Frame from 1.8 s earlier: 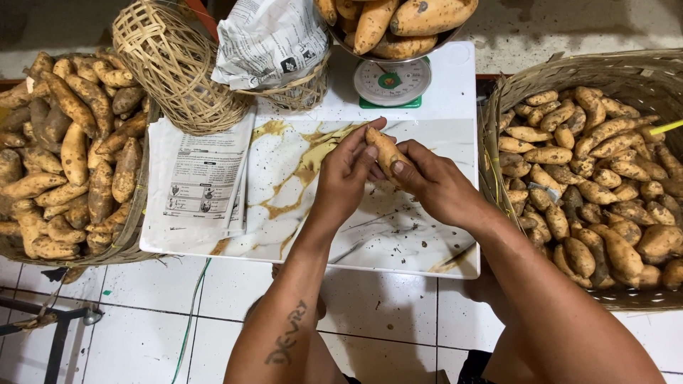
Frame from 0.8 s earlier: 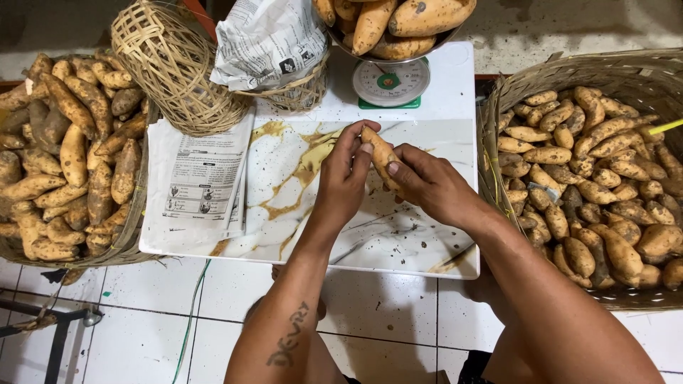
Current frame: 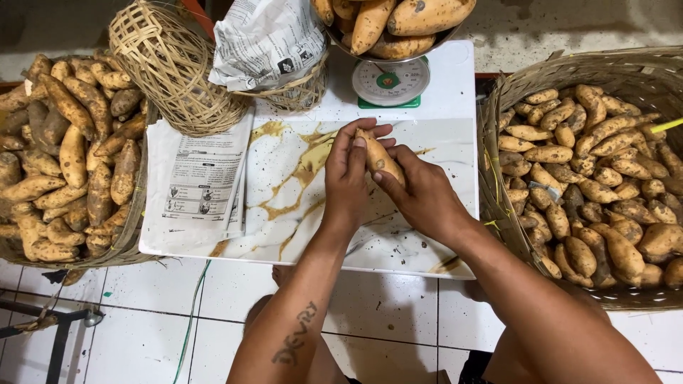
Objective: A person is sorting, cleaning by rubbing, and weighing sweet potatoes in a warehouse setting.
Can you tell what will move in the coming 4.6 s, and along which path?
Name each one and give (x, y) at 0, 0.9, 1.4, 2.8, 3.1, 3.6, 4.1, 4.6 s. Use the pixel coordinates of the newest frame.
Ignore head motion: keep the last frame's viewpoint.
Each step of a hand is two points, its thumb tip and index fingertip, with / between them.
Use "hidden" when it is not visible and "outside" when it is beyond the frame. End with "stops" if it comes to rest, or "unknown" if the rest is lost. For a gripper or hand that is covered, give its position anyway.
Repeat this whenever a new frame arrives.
tapered orange sweet potato: (380, 160) (375, 170) (371, 171) (372, 190) (371, 147) (367, 145) (394, 168) (391, 164)
left hand: (358, 142)/(372, 119) (339, 141)/(354, 148) (334, 140)/(358, 144) (344, 131)/(354, 96) (355, 119)/(360, 107) (361, 150)/(375, 145) (382, 145)/(383, 133) (373, 141)/(383, 134)
right hand: (375, 173)/(379, 162) (371, 190)/(384, 166) (367, 191)/(382, 165) (371, 214)/(376, 162) (378, 175)/(383, 124) (348, 180)/(356, 130) (384, 132)/(377, 113) (380, 145)/(385, 114)

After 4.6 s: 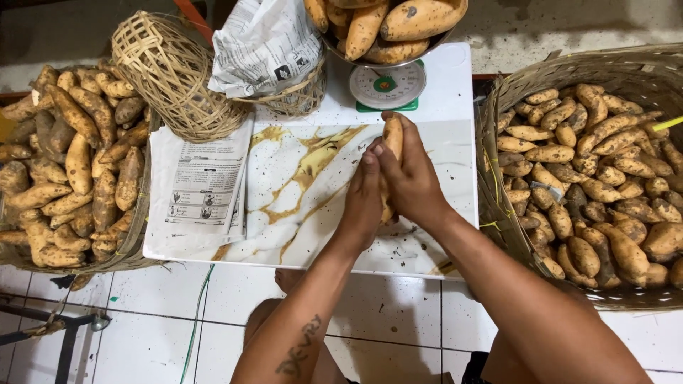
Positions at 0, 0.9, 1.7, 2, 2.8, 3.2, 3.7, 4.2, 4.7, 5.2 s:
tapered orange sweet potato: (390, 165) (405, 179) (402, 177) (357, 151) (387, 154) (387, 162) (394, 169) (385, 161) (384, 155) (372, 154)
left hand: (370, 143)/(381, 135) (396, 160)/(409, 172) (391, 151)/(409, 160) (348, 129)/(349, 130) (375, 151)/(387, 149) (372, 158)/(392, 150) (381, 144)/(396, 135) (377, 140)/(401, 152) (357, 143)/(373, 153) (352, 144)/(371, 147)
right hand: (378, 146)/(382, 116) (416, 112)/(398, 140) (415, 110)/(373, 146) (360, 179)/(364, 133) (385, 152)/(387, 107) (391, 147)/(387, 101) (401, 132)/(378, 108) (388, 143)/(391, 97) (383, 148)/(389, 99) (370, 154)/(373, 116)

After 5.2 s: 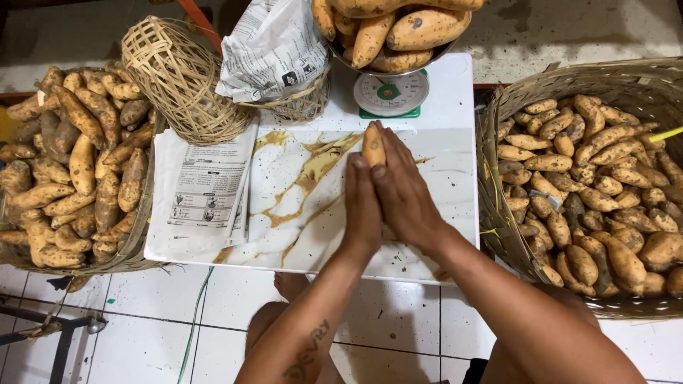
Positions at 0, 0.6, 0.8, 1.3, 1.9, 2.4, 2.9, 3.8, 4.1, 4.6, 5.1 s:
tapered orange sweet potato: (376, 162) (388, 178) (366, 169) (373, 164) (375, 140) (361, 160) (367, 171) (357, 165) (360, 154) (350, 162) (397, 198)
left hand: (357, 152)/(374, 155) (363, 158)/(385, 170) (369, 159)/(388, 173) (356, 153)/(372, 149) (386, 162)/(358, 134) (344, 140)/(353, 126) (359, 138)/(389, 147) (341, 152)/(360, 146) (358, 156)/(355, 145) (345, 152)/(353, 148) (381, 160)/(405, 168)
right hand: (375, 163)/(377, 125) (390, 151)/(372, 122) (368, 184)/(376, 134) (367, 173)/(371, 131) (385, 173)/(386, 130) (378, 181)/(366, 150) (395, 169)/(368, 170) (368, 199)/(362, 176) (369, 185)/(366, 157) (355, 215)/(351, 172) (395, 140)/(406, 96)

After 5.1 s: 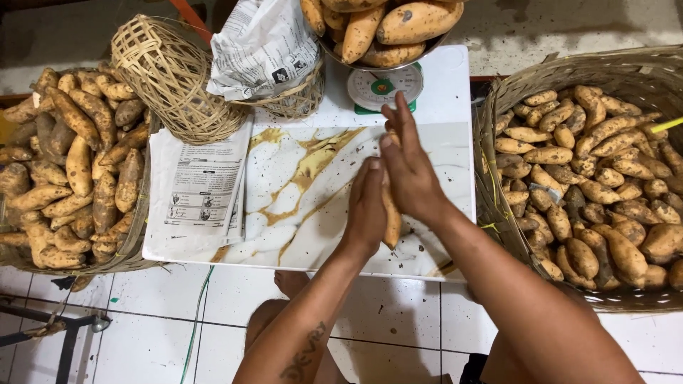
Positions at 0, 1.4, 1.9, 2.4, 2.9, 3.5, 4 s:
tapered orange sweet potato: (391, 194) (379, 182) (346, 156) (359, 161) (358, 158) (347, 157) (342, 153)
left hand: (375, 156)/(399, 164) (368, 148)/(384, 159) (343, 132)/(354, 153) (335, 145)/(356, 155) (342, 144)/(348, 156) (337, 149)/(349, 139) (335, 144)/(330, 133)
right hand: (387, 136)/(398, 91) (380, 159)/(374, 126) (348, 191)/(357, 136) (362, 180)/(367, 128) (365, 174)/(369, 135) (343, 216)/(351, 163) (351, 205)/(357, 155)

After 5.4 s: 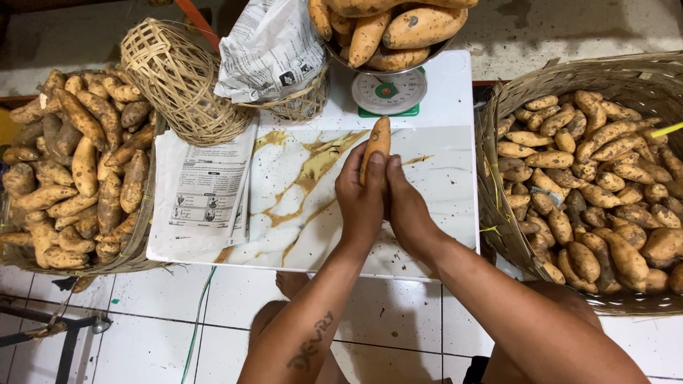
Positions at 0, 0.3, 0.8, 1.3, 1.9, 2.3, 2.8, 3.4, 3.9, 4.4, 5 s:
tapered orange sweet potato: (376, 156) (346, 150) (373, 155) (373, 154) (382, 169) (365, 153) (361, 151) (348, 151) (352, 151) (363, 153) (373, 145)
left hand: (380, 155)/(380, 142) (338, 141)/(348, 134) (364, 146)/(380, 136) (365, 150)/(370, 132) (369, 156)/(379, 136) (353, 143)/(351, 121) (346, 143)/(348, 123) (327, 140)/(348, 129) (335, 145)/(353, 141) (344, 144)/(357, 132) (375, 151)/(370, 130)
right hand: (393, 149)/(375, 147) (360, 194)/(362, 161) (361, 161)/(364, 138) (376, 151)/(365, 129) (398, 143)/(360, 147) (364, 170)/(373, 124) (370, 168)/(357, 158) (353, 171)/(348, 144) (357, 178)/(363, 145) (348, 177)/(366, 141) (368, 152)/(374, 127)

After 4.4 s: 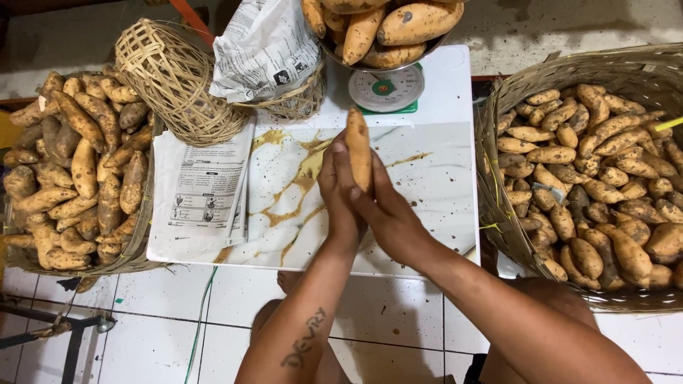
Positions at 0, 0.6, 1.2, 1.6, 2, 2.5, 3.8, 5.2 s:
tapered orange sweet potato: (359, 151) (369, 144) (395, 111) (366, 139) (359, 178) (347, 169) (394, 190) (386, 183)
left hand: (340, 143)/(353, 130) (370, 150)/(366, 128) (394, 179)/(383, 132) (358, 157)/(344, 126) (344, 141)/(362, 143) (306, 139)/(333, 151) (382, 157)/(393, 150) (366, 162)/(389, 174)
right hand: (343, 177)/(361, 140) (361, 151)/(369, 125) (396, 145)/(386, 122) (369, 160)/(364, 138) (378, 164)/(349, 201) (362, 192)/(363, 166) (410, 131)/(381, 149) (379, 158)/(370, 138)

